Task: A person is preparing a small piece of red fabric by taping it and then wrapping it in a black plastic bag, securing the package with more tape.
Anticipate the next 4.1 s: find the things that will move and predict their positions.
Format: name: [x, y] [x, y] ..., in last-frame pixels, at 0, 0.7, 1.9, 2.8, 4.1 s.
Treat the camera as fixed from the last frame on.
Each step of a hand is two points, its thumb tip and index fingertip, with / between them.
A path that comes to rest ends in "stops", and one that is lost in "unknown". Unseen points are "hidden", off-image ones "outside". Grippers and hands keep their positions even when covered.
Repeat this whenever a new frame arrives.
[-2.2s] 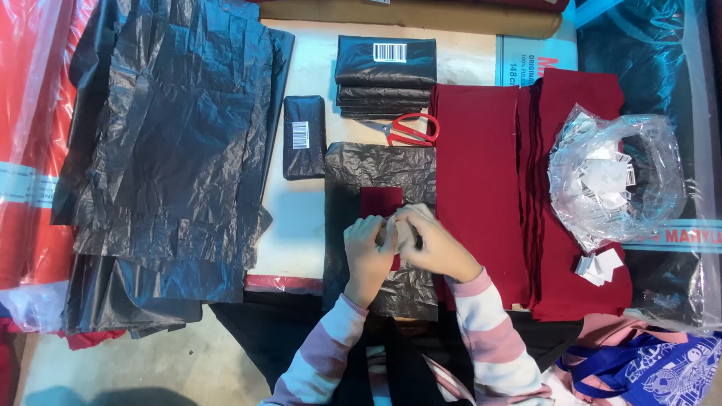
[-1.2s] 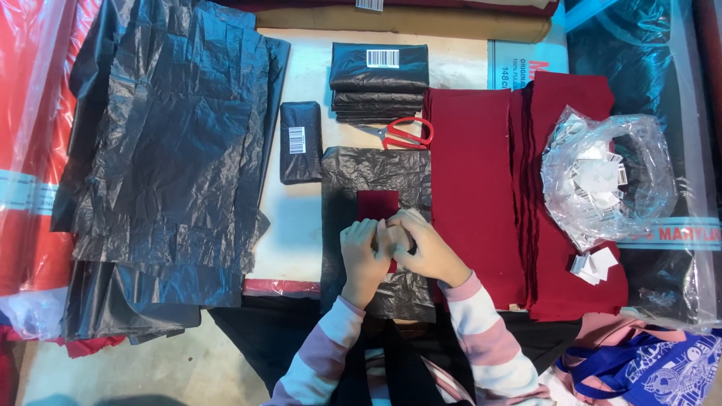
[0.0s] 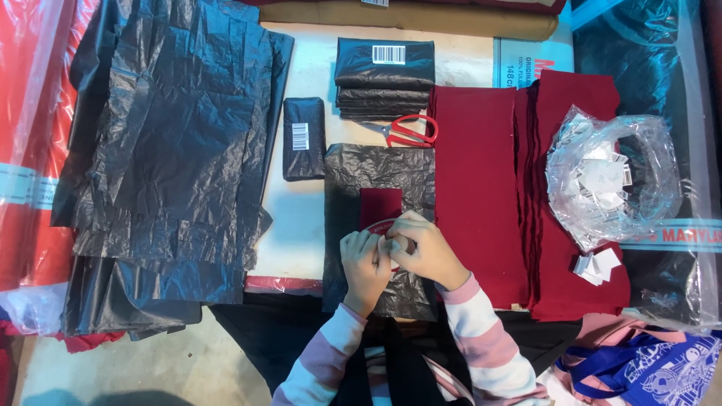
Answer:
left hand: [380, 235]/[382, 260] [384, 239]/[387, 260] [398, 246]/[392, 244] [406, 241]/[397, 238] [409, 244]/[397, 235]
right hand: [394, 243]/[395, 245] [398, 242]/[403, 253] [404, 238]/[403, 233] [407, 226]/[410, 225] [407, 227]/[403, 223]

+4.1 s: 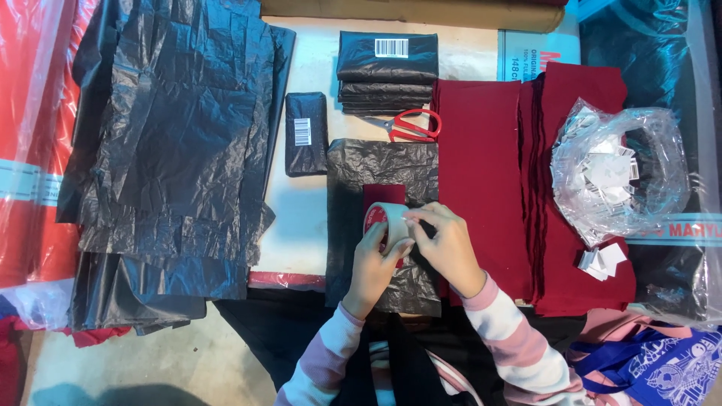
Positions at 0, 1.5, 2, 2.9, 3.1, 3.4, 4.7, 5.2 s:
roll of clear tape: [387, 227] [389, 222] [401, 229] [410, 217] [400, 189] [425, 178] [414, 204] [416, 204]
left hand: [412, 238]/[399, 230] [408, 246]/[401, 241] [411, 216]/[400, 219] [424, 213]/[409, 203] [405, 206]/[404, 187] [414, 188]/[412, 175] [392, 220]/[411, 234] [406, 228]/[416, 233]
right hand: [410, 222]/[406, 217] [407, 211]/[409, 210] [423, 202]/[427, 200] [446, 190]/[446, 188] [449, 194]/[445, 194] [457, 209]/[451, 202] [430, 252]/[425, 229] [421, 268]/[413, 241]

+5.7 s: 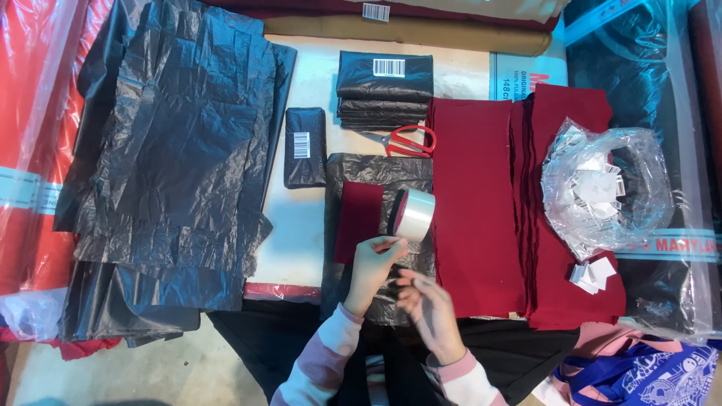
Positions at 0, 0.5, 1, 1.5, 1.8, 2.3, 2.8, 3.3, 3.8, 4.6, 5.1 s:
roll of clear tape: [413, 214] [410, 215] [408, 200] [405, 183] [404, 178] [406, 181] [410, 189] stops
red-handled scissors: [394, 142] [394, 142] [394, 142] [394, 142] [394, 142] [394, 142] [394, 142] [395, 143] [460, 142] [437, 268] [430, 265]
left hand: [404, 241]/[408, 243] [407, 236]/[403, 242] [403, 229]/[396, 238] [402, 235]/[397, 244] [395, 236]/[387, 243] [383, 217]/[387, 232] [392, 222]/[382, 238] [394, 227]/[381, 238] [399, 226]/[385, 240] [405, 225]/[388, 233] [391, 231]/[380, 227]
right hand: [414, 282]/[400, 270] [404, 243]/[425, 191] [403, 229]/[409, 190] [399, 201]/[398, 190] [407, 191]/[397, 189] [416, 202]/[402, 184] [435, 189]/[420, 173] [417, 157]/[407, 140] [471, 166]/[473, 138] [431, 286]/[428, 267] [451, 270]/[420, 274]

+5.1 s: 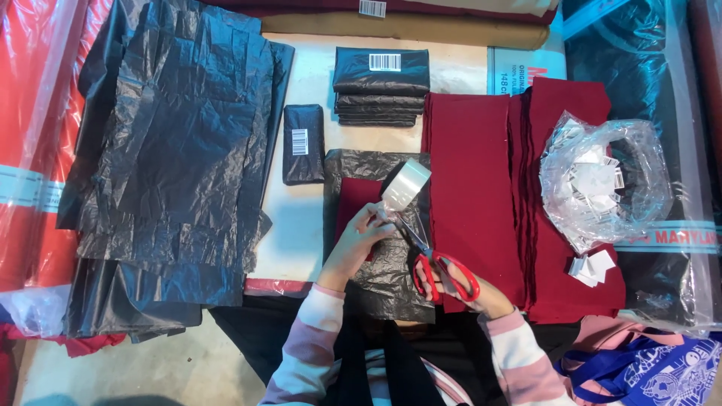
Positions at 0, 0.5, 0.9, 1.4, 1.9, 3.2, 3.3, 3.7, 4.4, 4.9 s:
roll of clear tape: [406, 185] [411, 187] [416, 187] [420, 188] [419, 188] [412, 191] [412, 191] [412, 201] [405, 226] [405, 226]
red-handled scissors: [429, 259] [417, 245] [418, 236] [424, 230] [426, 230] [479, 200] stops
cut strip of clear tape: hidden hidden hidden hidden hidden [377, 217] [377, 218] [370, 211] [394, 244] [432, 229]
left hand: [391, 227]/[380, 223] [377, 221]/[373, 217] [379, 225]/[375, 225] [382, 226]/[372, 230] [379, 230]/[369, 232] [378, 221]/[369, 223] [378, 221]/[369, 224] [366, 216]/[356, 221] [383, 236]/[380, 256] [328, 212]/[342, 208]
right hand: [451, 265]/[420, 269] [440, 251]/[412, 259] [447, 245]/[409, 252] [442, 233]/[415, 246] [436, 232]/[417, 246] [475, 219]/[493, 203] [457, 213]/[471, 184] [431, 182]/[434, 180] [421, 217]/[394, 243] [437, 232]/[437, 232]

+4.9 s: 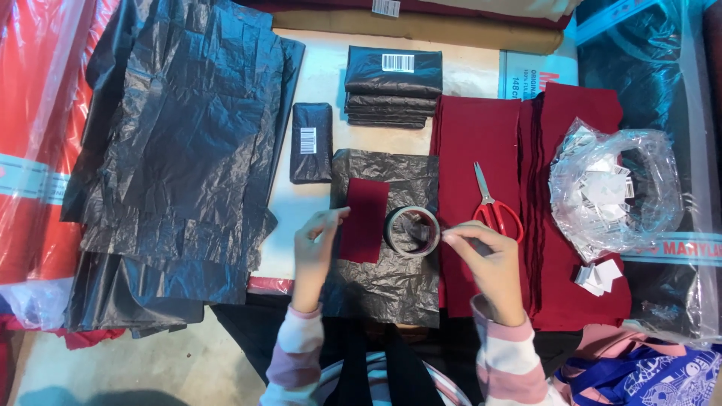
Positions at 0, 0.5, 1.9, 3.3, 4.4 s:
red-handled scissors: [490, 208] [490, 208] [450, 267] [421, 288] [423, 285]
cut strip of clear tape: [440, 235] [405, 243] [383, 234] [389, 243] [387, 243]
left hand: [335, 214]/[349, 210] [395, 235]/[392, 235] [386, 242]/[377, 225] [394, 252]/[386, 232] [394, 253]/[388, 232]
right hand: [444, 238]/[444, 238] [419, 255]/[412, 242] [440, 303]/[440, 254] [424, 300]/[395, 279] [417, 291]/[398, 283]

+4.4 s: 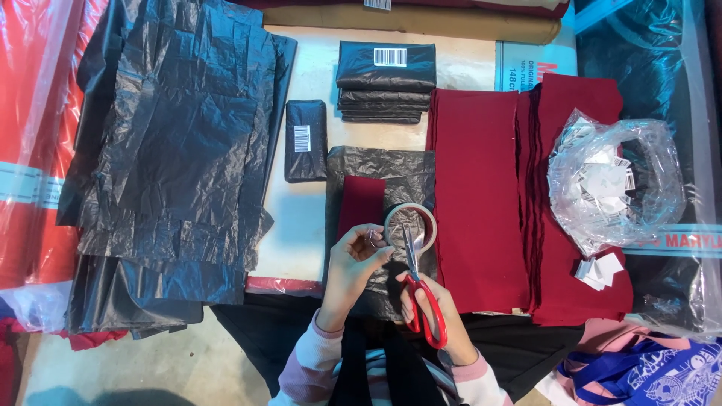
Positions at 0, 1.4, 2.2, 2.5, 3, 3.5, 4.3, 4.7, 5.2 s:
red-handled scissors: [416, 283] [407, 284] [404, 291] [405, 291] [407, 289] [407, 290] [413, 288] [451, 257] [437, 262]
cut strip of clear tape: [382, 240] [361, 206] hidden hidden hidden hidden hidden [384, 216] [402, 244]
left hand: [390, 250]/[383, 230] [383, 234]/[385, 240] [419, 203]/[404, 197] [413, 202]/[404, 193] [416, 204]/[404, 198] [407, 205]/[400, 192] [416, 189]/[400, 143] [402, 228]/[388, 194] [397, 242]/[378, 210]
right hand: [413, 289]/[394, 281] [396, 298]/[413, 271] [392, 307]/[407, 278] [393, 307]/[410, 278] [395, 306]/[410, 279] [395, 306]/[410, 278] [400, 304]/[414, 281] [429, 259]/[438, 238] [416, 259]/[434, 239]

